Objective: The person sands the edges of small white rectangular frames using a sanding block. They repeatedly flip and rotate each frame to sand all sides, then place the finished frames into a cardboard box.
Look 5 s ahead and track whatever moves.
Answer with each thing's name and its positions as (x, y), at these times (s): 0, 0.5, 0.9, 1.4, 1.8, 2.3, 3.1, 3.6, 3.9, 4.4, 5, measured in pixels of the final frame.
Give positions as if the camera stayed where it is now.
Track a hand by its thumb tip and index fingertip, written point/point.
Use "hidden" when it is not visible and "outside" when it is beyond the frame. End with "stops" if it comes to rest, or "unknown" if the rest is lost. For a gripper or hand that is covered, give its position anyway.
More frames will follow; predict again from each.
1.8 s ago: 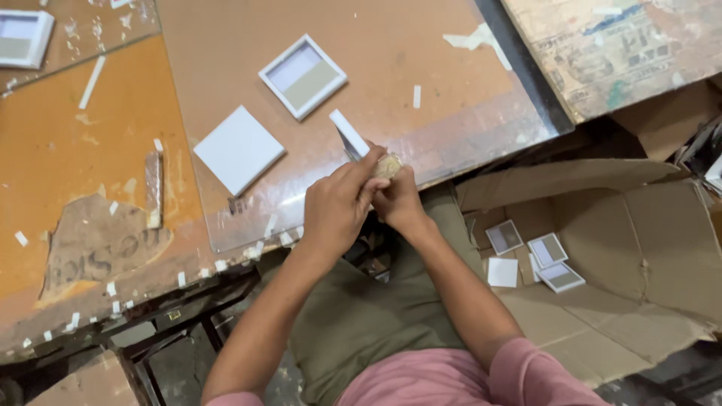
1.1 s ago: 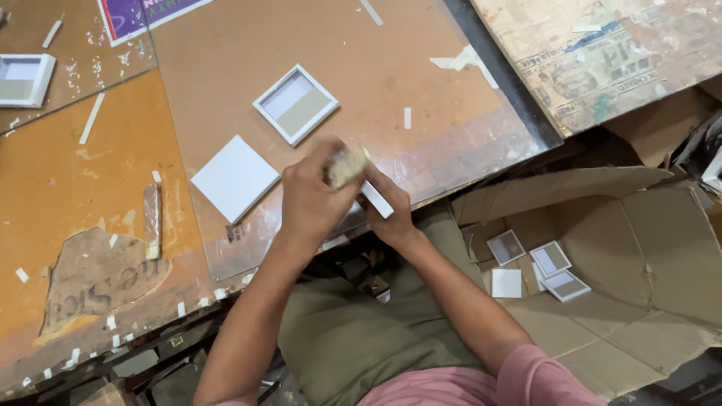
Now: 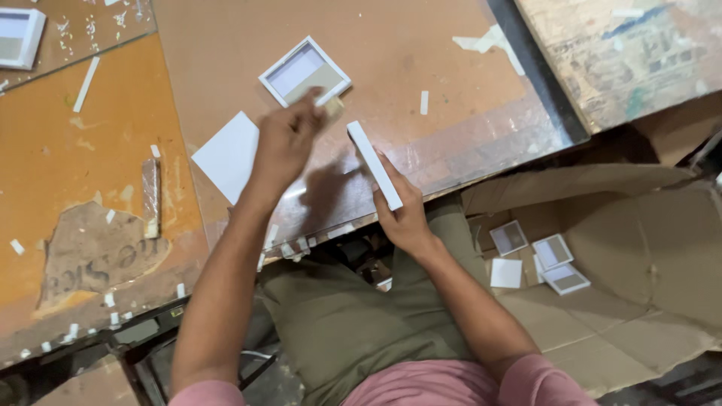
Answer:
flat tan sanding stick: (329, 111) (395, 205) (291, 113) (358, 123) (382, 136) (362, 123) (288, 185) (282, 179) (284, 183) (344, 133) (280, 195)
white square frame: (373, 165) (347, 160) (358, 157) (379, 170) (367, 172) (369, 168) (528, 206) (546, 256) stops
white square frame: (305, 77) (305, 77) (305, 77) (305, 77) (305, 77) (305, 77) (305, 77) (305, 77) (319, 110) (350, 167) (336, 172)
left hand: (332, 103)/(329, 99) (396, 216)/(383, 176) (303, 113)/(291, 125) (354, 135)/(355, 131) (379, 147)/(377, 147) (350, 137)/(361, 127) (285, 192)/(280, 184) (279, 191)/(276, 186) (277, 189)/(273, 183) (348, 139)/(350, 135) (344, 214)/(348, 206)
right hand: (378, 181)/(376, 146) (350, 207)/(362, 149) (367, 184)/(370, 155) (374, 213)/(419, 134) (372, 210)/(417, 137) (369, 210)/(412, 136) (506, 249)/(557, 192) (321, 141)/(333, 99) (334, 148)/(344, 110) (342, 204)/(392, 133) (339, 213)/(377, 140)

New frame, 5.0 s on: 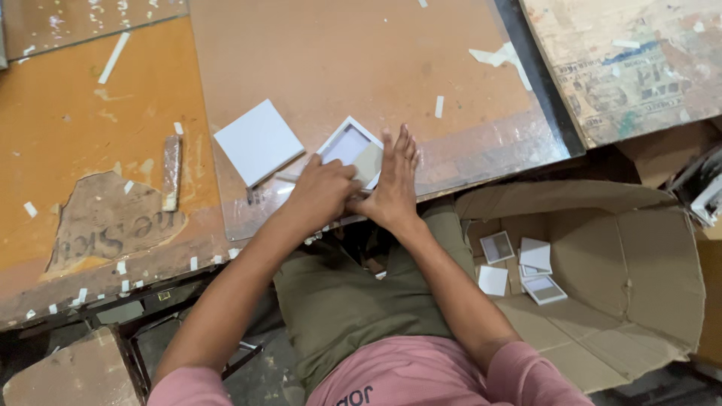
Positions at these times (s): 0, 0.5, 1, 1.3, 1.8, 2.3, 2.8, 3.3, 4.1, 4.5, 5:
flat tan sanding stick: (291, 178) (347, 183) (334, 129) (372, 175) (352, 126) (368, 194) (360, 159) (356, 199) (306, 132) (303, 155) (327, 202)
white square frame: (351, 156) (359, 162) (358, 151) (360, 139) (362, 167) (358, 149) (355, 164) (334, 156) (336, 176) (333, 194) (334, 194)
left hand: (350, 201)/(354, 194) (326, 204)/(342, 176) (324, 143)/(332, 116) (361, 183)/(373, 161) (338, 135)/(351, 115) (365, 203)/(366, 163) (341, 165)/(356, 139) (365, 202)/(356, 174) (296, 148)/(296, 131) (327, 158)/(335, 149) (311, 217)/(326, 200)
right hand: (344, 201)/(387, 134) (370, 152)/(361, 166) (359, 195)/(361, 174) (362, 196)/(365, 180) (374, 194)/(373, 197) (364, 216)/(358, 181) (369, 204)/(353, 182) (349, 217)/(341, 203) (372, 175)/(369, 176) (334, 230)/(360, 154) (339, 233)/(358, 160)

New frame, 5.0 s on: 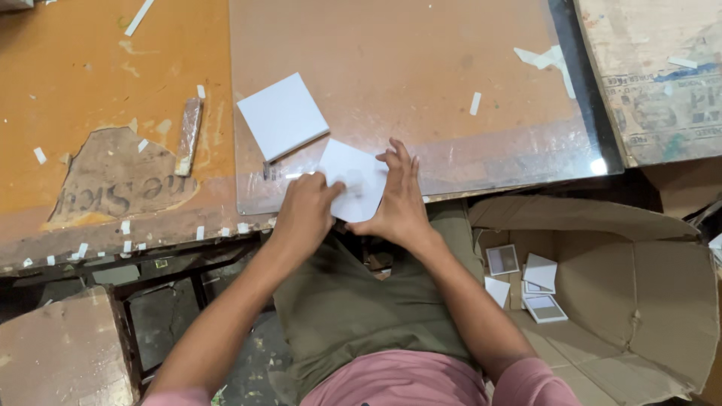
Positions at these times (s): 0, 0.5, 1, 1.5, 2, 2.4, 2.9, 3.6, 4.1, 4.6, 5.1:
flat tan sanding stick: (344, 188) (368, 152) (246, 195) (270, 135) (282, 146) (271, 88) (332, 207) (309, 155) (361, 198) (321, 147) (364, 197)
white square frame: (354, 180) (374, 150) (510, 234) hidden hidden hidden hidden hidden hidden hidden hidden
white square frame: (282, 116) (282, 116) (282, 116) (281, 106) (331, 146) (333, 142) (316, 167) (326, 181) (335, 175) (348, 186) (322, 166)
left hand: (326, 202)/(343, 186) (390, 156)/(400, 148) (265, 190)/(274, 178) (266, 151)/(258, 126) (290, 153)/(292, 134) (287, 111)/(285, 82) (345, 201)/(334, 161) (320, 169)/(307, 143) (353, 211)/(356, 182) (342, 161)/(333, 143) (348, 198)/(353, 178)
right hand: (352, 222)/(384, 149) (386, 188)/(410, 101) (563, 292)/(636, 200) (302, 105)/(322, 80) (339, 161)/(341, 151) (341, 167)/(344, 168) (339, 218)/(332, 191) (335, 228)/(333, 190) (336, 233)/(340, 164) (340, 242)/(342, 167) (352, 212)/(340, 187)

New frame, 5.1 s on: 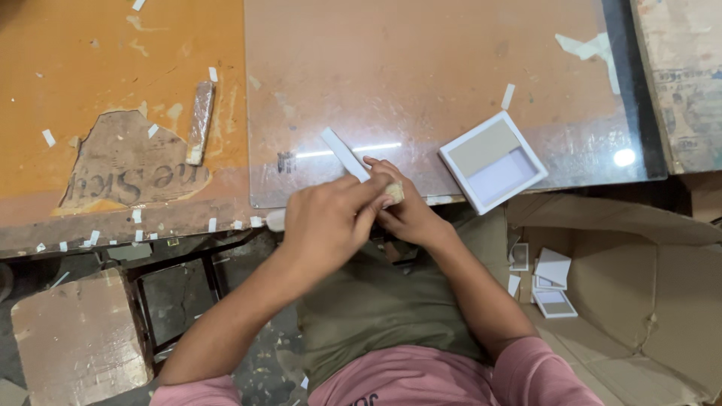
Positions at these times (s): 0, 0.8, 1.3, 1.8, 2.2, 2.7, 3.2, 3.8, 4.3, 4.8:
flat tan sanding stick: (390, 193) (324, 117) (366, 167) (272, 111) (324, 150) (287, 219) (319, 197) (411, 162) (375, 124) (280, 106)
white square frame: (346, 157) (367, 157) (316, 139) (341, 165) (339, 156) (521, 243) hidden hidden hidden hidden
white square frame: (493, 162) (493, 162) (493, 162) (493, 162) (493, 162) (493, 162) (489, 149) (385, 120) (367, 117) (364, 137)
left hand: (374, 193)/(379, 172) (332, 132)/(329, 115) (373, 190)/(355, 144) (271, 119)/(272, 96) (309, 159)/(322, 144) (280, 239)/(279, 217) (316, 209)/(311, 187) (376, 179)/(402, 143) (359, 136)/(362, 125) (287, 108)/(279, 95)
right hand: (373, 205)/(362, 179) (389, 174)/(403, 145) (368, 195)/(363, 178) (359, 213)/(351, 176) (346, 197)/(347, 170) (520, 303)/(531, 268) (468, 194)/(481, 175) (397, 176)/(392, 132) (384, 181)/(382, 164) (384, 169)/(389, 150)

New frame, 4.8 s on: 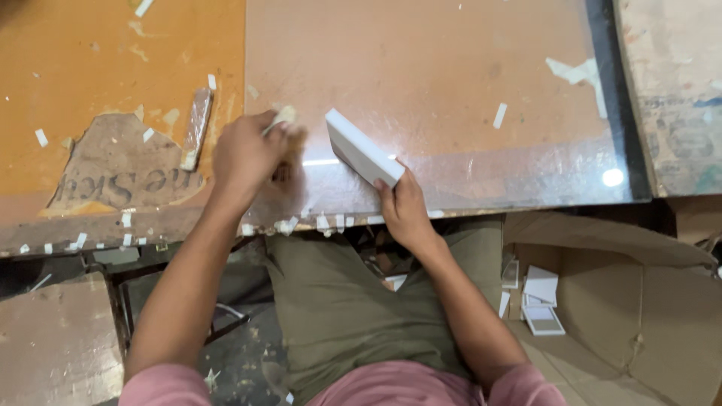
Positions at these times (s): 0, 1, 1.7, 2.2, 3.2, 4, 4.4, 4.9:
flat tan sanding stick: (282, 118) (380, 191) (366, 167) (367, 200) (326, 156) (331, 162) (284, 197) (342, 134)
white square frame: (363, 150) (342, 158) (347, 170) (357, 182) (352, 178) (344, 181) (351, 178) (362, 175)
left hand: (289, 121)/(281, 108) (380, 193)/(354, 170) (345, 176)/(347, 154) (372, 214)/(357, 176) (312, 168)/(317, 158) (319, 166)/(324, 156) (284, 200)/(289, 189) (346, 152)/(345, 150)
right hand: (383, 181)/(388, 162) (369, 217)/(391, 155) (380, 210)/(371, 181) (368, 238)/(366, 188) (346, 236)/(355, 162) (350, 223)/(361, 170) (358, 222)/(358, 178) (368, 219)/(363, 194)

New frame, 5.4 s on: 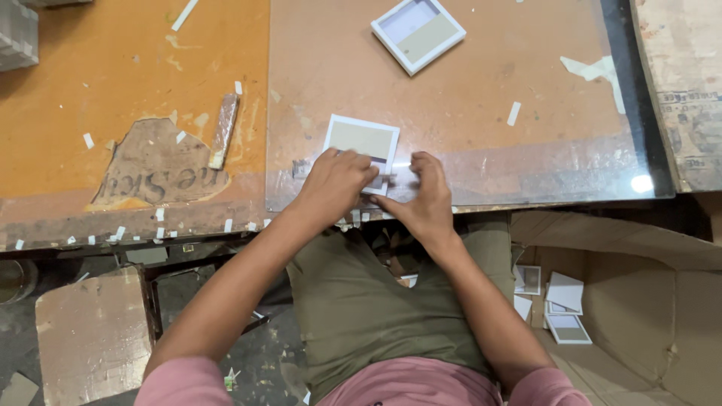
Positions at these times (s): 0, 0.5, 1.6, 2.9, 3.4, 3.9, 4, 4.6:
flat tan sanding stick: (381, 178) (340, 243) (354, 178) (393, 201) (370, 181) (295, 111) (298, 112) (375, 188)
white square frame: (361, 150) (529, 290) hidden (533, 300) stops
white square frame: (417, 32) (417, 32) (401, 157) (385, 156) (354, 169) (354, 169) (352, 182) (349, 170)
left hand: (364, 187)/(369, 178) (326, 249)/(343, 231) (348, 193)/(350, 177) (394, 217)/(391, 181) (355, 187)/(356, 173) (313, 136)/(314, 120) (307, 126)/(306, 119) (360, 193)/(354, 182)
right hand: (377, 196)/(408, 158) (592, 269)/(594, 255) (375, 198)/(392, 187) (391, 216)/(390, 173) (384, 202)/(365, 191) (381, 205)/(367, 184) (378, 209)/(364, 189) (358, 206)/(358, 163)

